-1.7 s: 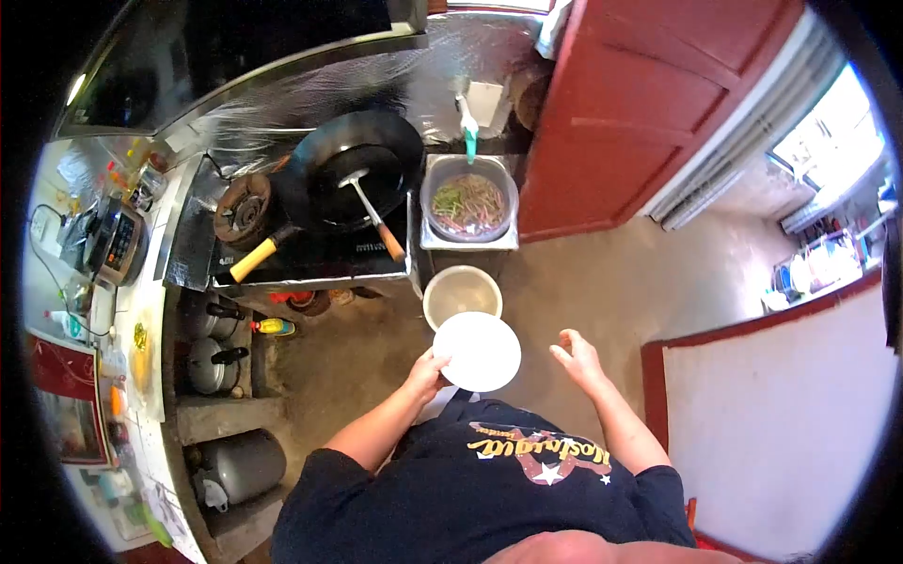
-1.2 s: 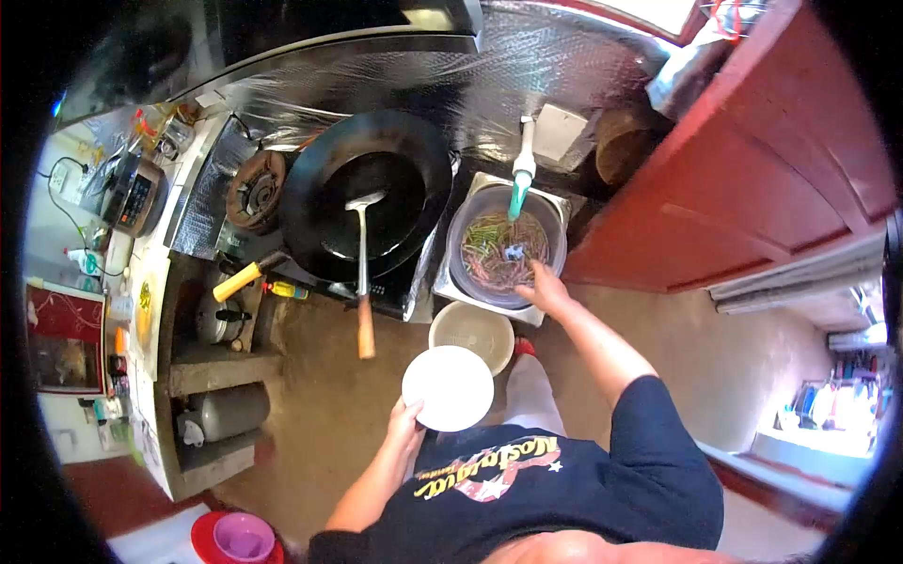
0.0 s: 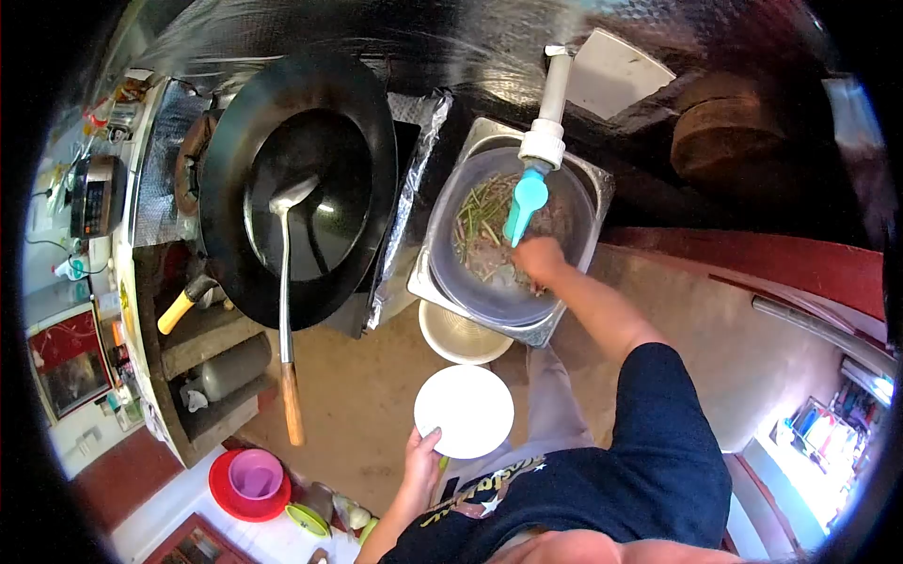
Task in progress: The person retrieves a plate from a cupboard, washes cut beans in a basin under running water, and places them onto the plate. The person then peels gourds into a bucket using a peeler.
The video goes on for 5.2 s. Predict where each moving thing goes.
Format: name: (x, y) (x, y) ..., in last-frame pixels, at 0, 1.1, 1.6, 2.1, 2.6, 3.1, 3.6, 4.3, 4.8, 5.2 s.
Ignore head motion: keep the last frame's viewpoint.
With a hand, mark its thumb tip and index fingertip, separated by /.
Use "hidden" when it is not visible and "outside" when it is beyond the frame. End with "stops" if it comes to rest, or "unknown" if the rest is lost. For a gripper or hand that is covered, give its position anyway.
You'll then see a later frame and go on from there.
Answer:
white plate: (463, 410) (472, 406) (475, 391) (479, 392) (481, 365) (506, 256) (510, 263) (508, 278) (480, 248) (511, 251)
cut green and purple beans: (501, 231) (504, 242) (507, 249) (512, 240) (506, 232) (502, 196) stops
left hand: (439, 432)/(434, 414) (447, 426)/(441, 409) (448, 413)/(441, 395) (455, 414)/(449, 396) (453, 383)/(446, 364) (472, 269)/(471, 259) (471, 266)/(465, 254) (578, 244)/(553, 232) (602, 214)/(574, 214) (546, 226)/(517, 189)
right hand: (518, 255)/(519, 245) (516, 250)/(507, 228) (491, 274)/(477, 235) (516, 245)/(501, 217) (515, 256)/(504, 223) (562, 219)/(558, 219) (544, 236)/(543, 230) (534, 240)/(529, 232) (513, 242)/(509, 231) (504, 250)/(499, 238)

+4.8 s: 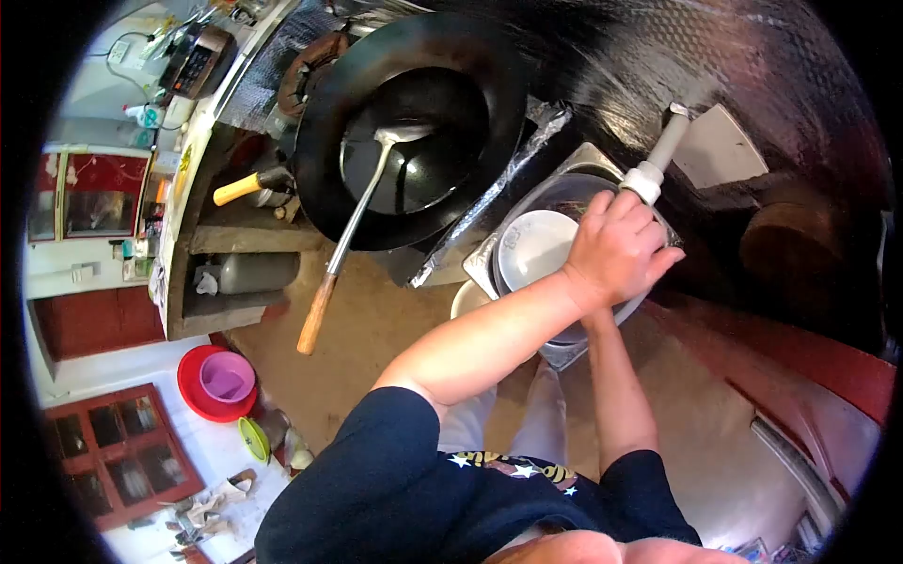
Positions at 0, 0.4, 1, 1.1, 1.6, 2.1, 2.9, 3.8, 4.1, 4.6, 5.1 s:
white plate: (545, 257) (573, 269) (619, 289) (621, 305) (620, 319) (554, 315) (484, 314) (557, 268) (556, 269) (505, 303) (497, 311)
cut green and purple beans: (587, 217) (587, 217) (587, 217) (569, 253) (565, 246) (580, 248) (561, 259) (556, 264) (556, 258) (503, 302) (496, 311)
left hand: (673, 258)/(651, 247) (623, 250)/(613, 208) (558, 228)/(552, 203) (556, 243)/(550, 212) (579, 273)/(575, 255) (531, 294)/(535, 283) (453, 319)/(444, 288) (534, 279)/(532, 262) (524, 267)/(527, 256) (461, 283)/(474, 279) (454, 294)/(466, 290)
right hand: (577, 264)/(576, 253) (566, 267)/(564, 256) (648, 292)/(657, 269) (652, 311)/(663, 287) (654, 332)/(665, 310) (591, 327)/(594, 315) (564, 282)/(564, 252) (549, 295)/(567, 265) (562, 285)/(577, 252) (548, 240)/(561, 216) (577, 292)/(570, 278)

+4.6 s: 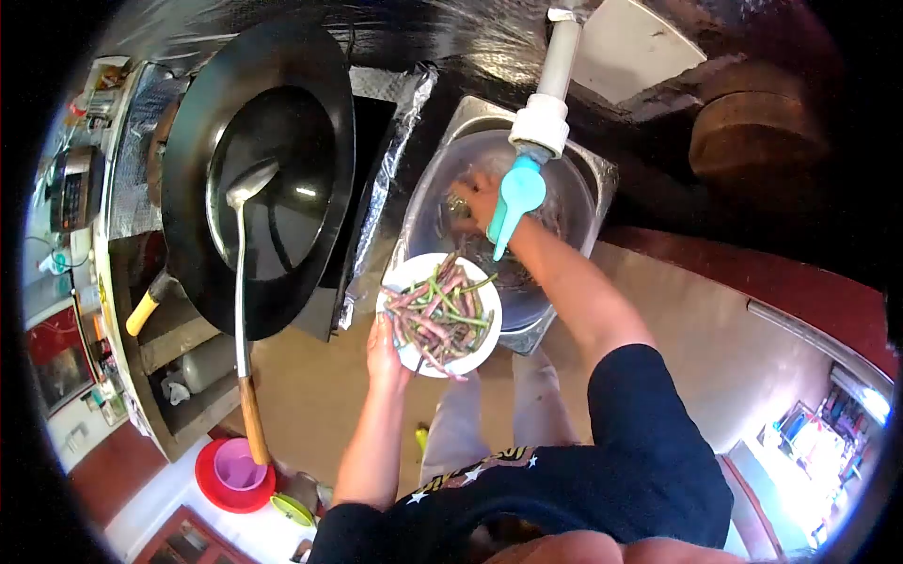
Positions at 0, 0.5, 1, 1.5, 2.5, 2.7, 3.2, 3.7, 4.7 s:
white plate: (439, 314) (434, 327) (458, 287) (470, 273) (421, 326) (424, 323) (452, 288) (468, 251) (445, 259)
cut green and purple beans: (437, 312) (434, 325) (458, 286) (465, 268) (425, 322) (425, 319) (441, 292) (458, 246) (446, 255)
left hand: (382, 314)/(395, 302) (380, 328)/(392, 317) (407, 292)/(416, 279) (423, 278)/(428, 264) (367, 333)/(377, 317) (371, 330)/(382, 317) (400, 295)/(409, 282) (420, 259)/(432, 248) (390, 266)/(403, 254)
right hand: (463, 219)/(468, 187) (515, 263)/(502, 251) (505, 254)/(498, 227) (465, 308)/(454, 263) (449, 259)/(446, 229) (463, 271)/(459, 250) (484, 311)/(459, 289) (469, 295)/(435, 272) (463, 333)/(456, 319)

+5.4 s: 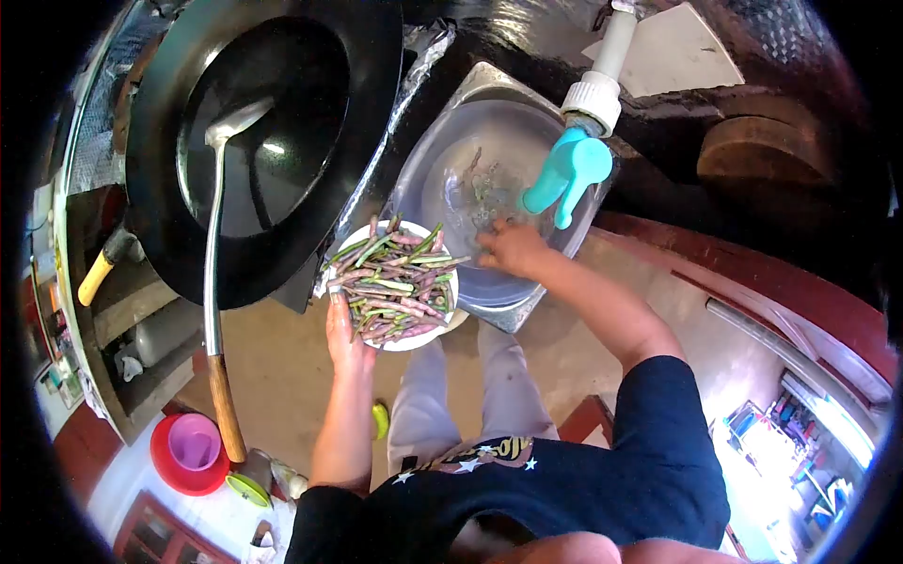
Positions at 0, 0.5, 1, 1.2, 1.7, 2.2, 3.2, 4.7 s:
white plate: (394, 286) (405, 283) (407, 277) (407, 276) (424, 269) (392, 300) (390, 305) (415, 285)
cut green and purple beans: (392, 281) (405, 279) (406, 273) (407, 271) (406, 268) (392, 297) (391, 302) (417, 280)
left hand: (336, 293)/(349, 279) (346, 291)/(361, 277) (348, 285)/(362, 273) (349, 281)/(361, 267) (364, 272)/(378, 257) (333, 307)/(347, 291) (332, 311)/(345, 295) (352, 282)/(370, 268)
right hand: (485, 258)/(487, 239) (484, 283)/(479, 265) (496, 254)/(488, 242) (482, 276)/(476, 257) (425, 321)/(405, 289) (506, 230)/(504, 210) (481, 250)/(480, 238) (484, 263)/(487, 220)

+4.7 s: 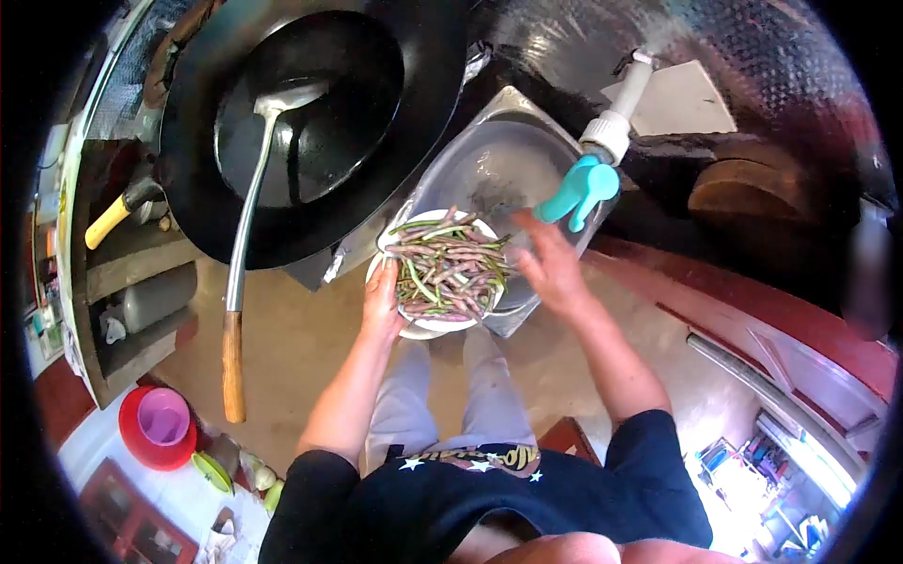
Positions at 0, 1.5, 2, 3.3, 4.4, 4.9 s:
white plate: (444, 271) (520, 220) (512, 237) (533, 216) (476, 236) (484, 242)
cut green and purple beans: (447, 266) (520, 217) (515, 237) (532, 216) (477, 234) (483, 241)
left hand: (390, 260)/(405, 252) (488, 199)/(489, 191) (475, 214)/(480, 206) (505, 187)/(508, 182) (429, 223)/(433, 211) (443, 229)/(446, 218)
right hand: (517, 252)/(522, 219) (594, 231)/(572, 187) (590, 228)/(572, 186) (594, 227)/(573, 180) (581, 226)/(561, 214) (540, 221)/(545, 197)

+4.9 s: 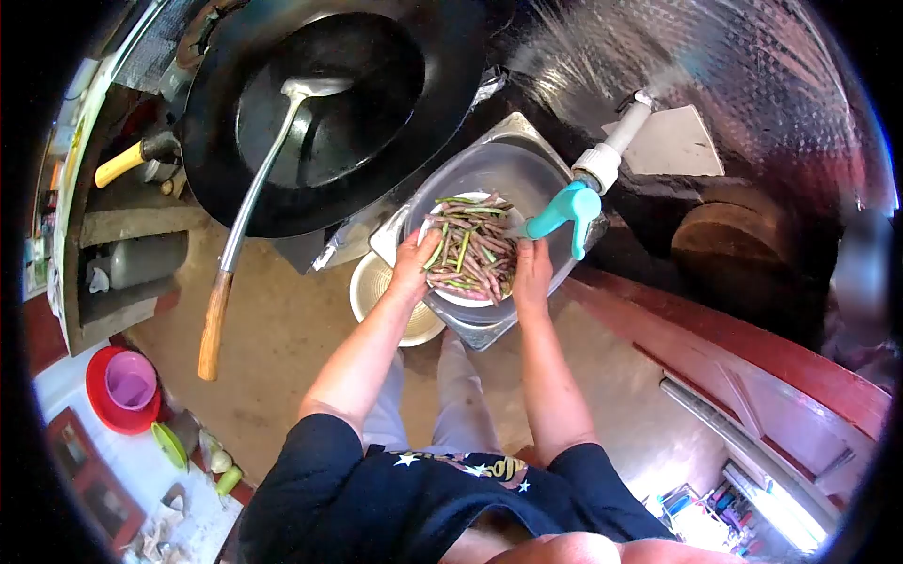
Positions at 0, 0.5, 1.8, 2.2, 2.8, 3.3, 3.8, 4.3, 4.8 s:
white plate: (473, 250) (470, 249) (475, 247) (481, 264) (483, 267) (481, 257) (468, 261) (457, 265) (487, 262)
cut green and purple beans: (471, 248) (470, 248) (475, 246) (479, 263) (482, 267) (482, 256) (469, 260) (455, 263) (480, 260)
left hand: (436, 232)/(440, 224) (432, 229)/(438, 222) (441, 223)/(445, 216) (456, 238)/(461, 230) (461, 242)/(465, 232) (451, 232)/(458, 222) (435, 234)/(440, 227) (422, 236)/(427, 233) (446, 231)/(448, 227)
right hand: (527, 235)/(535, 216) (589, 240)/(605, 211) (508, 325)/(503, 318) (512, 243)/(508, 227) (495, 207)/(497, 203) (542, 260)/(550, 242) (566, 234)/(563, 219) (525, 256)/(540, 228) (489, 272)/(512, 227)

